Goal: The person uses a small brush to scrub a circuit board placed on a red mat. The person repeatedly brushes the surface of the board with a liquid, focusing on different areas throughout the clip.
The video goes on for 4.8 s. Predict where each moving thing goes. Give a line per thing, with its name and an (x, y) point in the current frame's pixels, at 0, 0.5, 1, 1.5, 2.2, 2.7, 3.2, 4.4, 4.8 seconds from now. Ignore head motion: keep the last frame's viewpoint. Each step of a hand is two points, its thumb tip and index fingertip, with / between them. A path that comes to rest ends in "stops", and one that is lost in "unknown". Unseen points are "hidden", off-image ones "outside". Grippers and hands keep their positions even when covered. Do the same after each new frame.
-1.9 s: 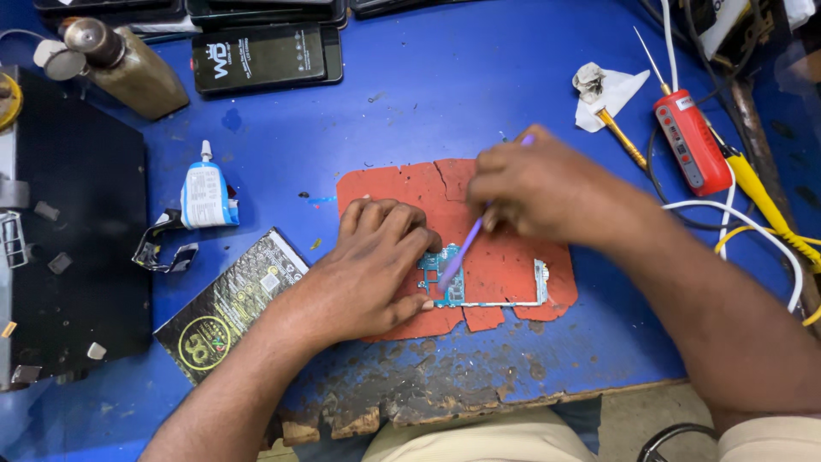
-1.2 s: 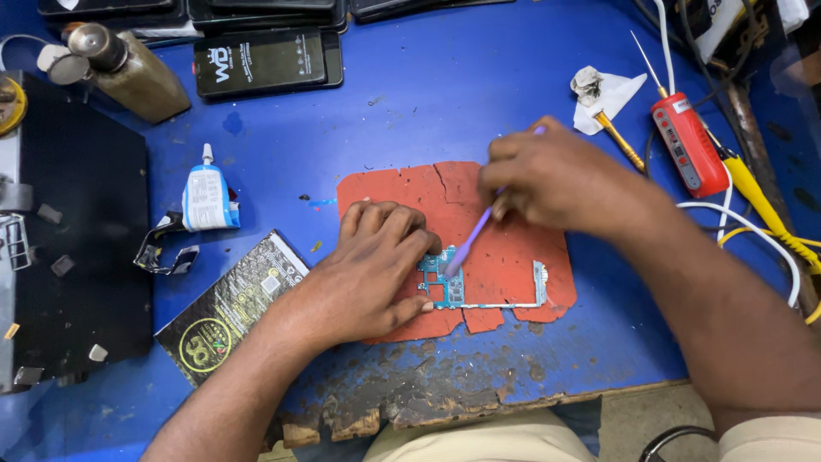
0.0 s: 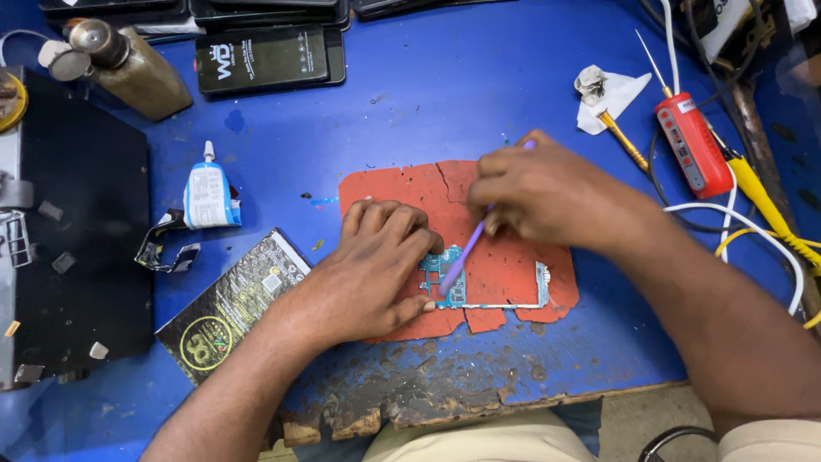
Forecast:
purple toothbrush: (480, 228) (484, 224) (489, 210) (474, 239) (475, 239) (487, 226) (488, 217) (488, 217) (493, 213)

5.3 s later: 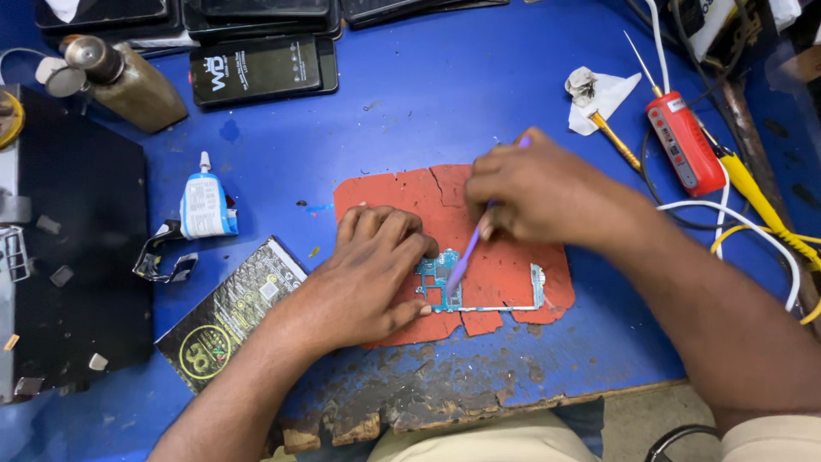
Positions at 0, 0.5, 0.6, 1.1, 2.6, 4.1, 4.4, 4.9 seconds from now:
purple toothbrush: (480, 228) (471, 225) (483, 207) (466, 224) (480, 208) (479, 212) (461, 240) (482, 210)
right hand: (489, 228)/(489, 214) (477, 226)/(478, 210) (474, 221)/(477, 201) (480, 220)/(479, 206) (481, 218)/(481, 200) (485, 220)/(484, 207) (481, 232)/(474, 225) (484, 219)/(482, 205)

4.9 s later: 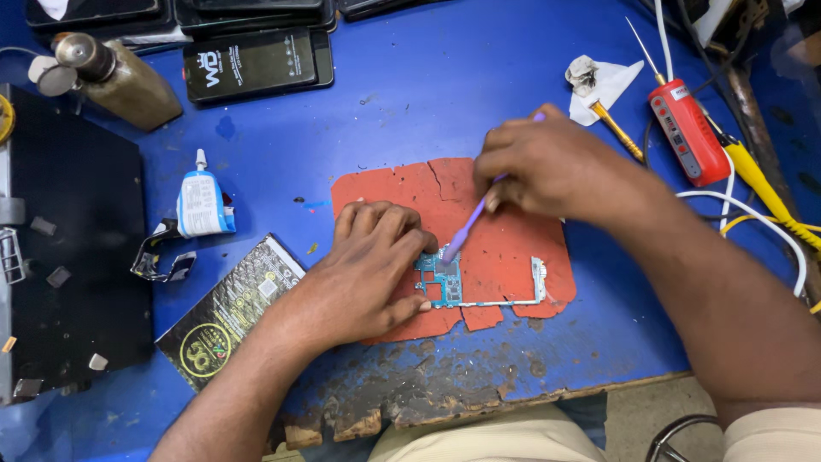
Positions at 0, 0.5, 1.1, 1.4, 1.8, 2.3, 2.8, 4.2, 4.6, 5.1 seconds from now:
purple toothbrush: (482, 204) (481, 205) (482, 206) (470, 222) (470, 212) (473, 207) (459, 236) (485, 199) (480, 206) (468, 220)
right hand: (485, 213)/(482, 199) (485, 211)/(480, 199) (481, 214)/(478, 201) (484, 229)/(478, 219) (478, 217)/(476, 205) (479, 215)/(480, 200) (475, 224)/(470, 213) (482, 212)/(481, 197) (484, 217)/(480, 204) (484, 221)/(479, 210)

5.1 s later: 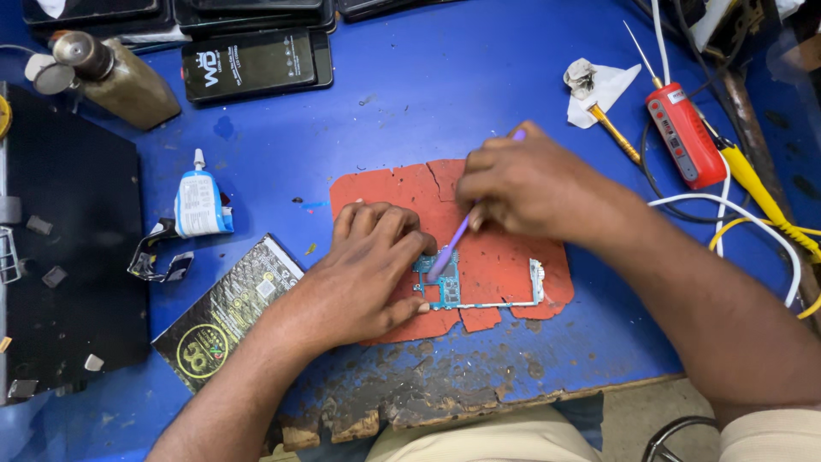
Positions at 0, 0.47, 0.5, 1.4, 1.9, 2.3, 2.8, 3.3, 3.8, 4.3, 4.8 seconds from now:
purple toothbrush: (467, 219) (460, 232) (462, 229) (485, 197) (469, 213) (461, 225) (478, 210) (472, 228) (467, 240) (485, 208) (468, 226)

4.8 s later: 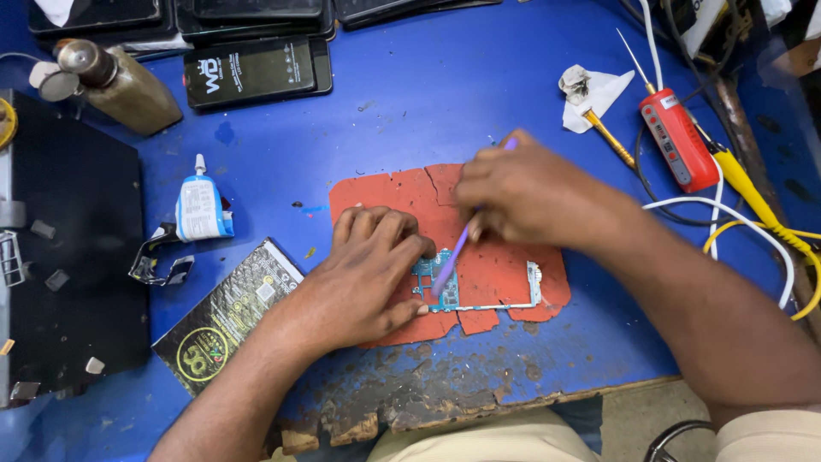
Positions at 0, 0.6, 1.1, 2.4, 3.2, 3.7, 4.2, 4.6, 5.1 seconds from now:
purple toothbrush: (467, 230) (477, 208) (468, 221) (476, 209) (486, 219) (474, 237) (470, 242) (484, 234) (479, 235)
right hand: (477, 233)/(480, 216) (480, 220)/(486, 206) (482, 220)/(483, 206) (477, 223)/(479, 207) (503, 226)/(491, 211) (495, 244)/(487, 233) (491, 252)/(481, 240) (494, 249)/(484, 238) (499, 246)/(488, 234)

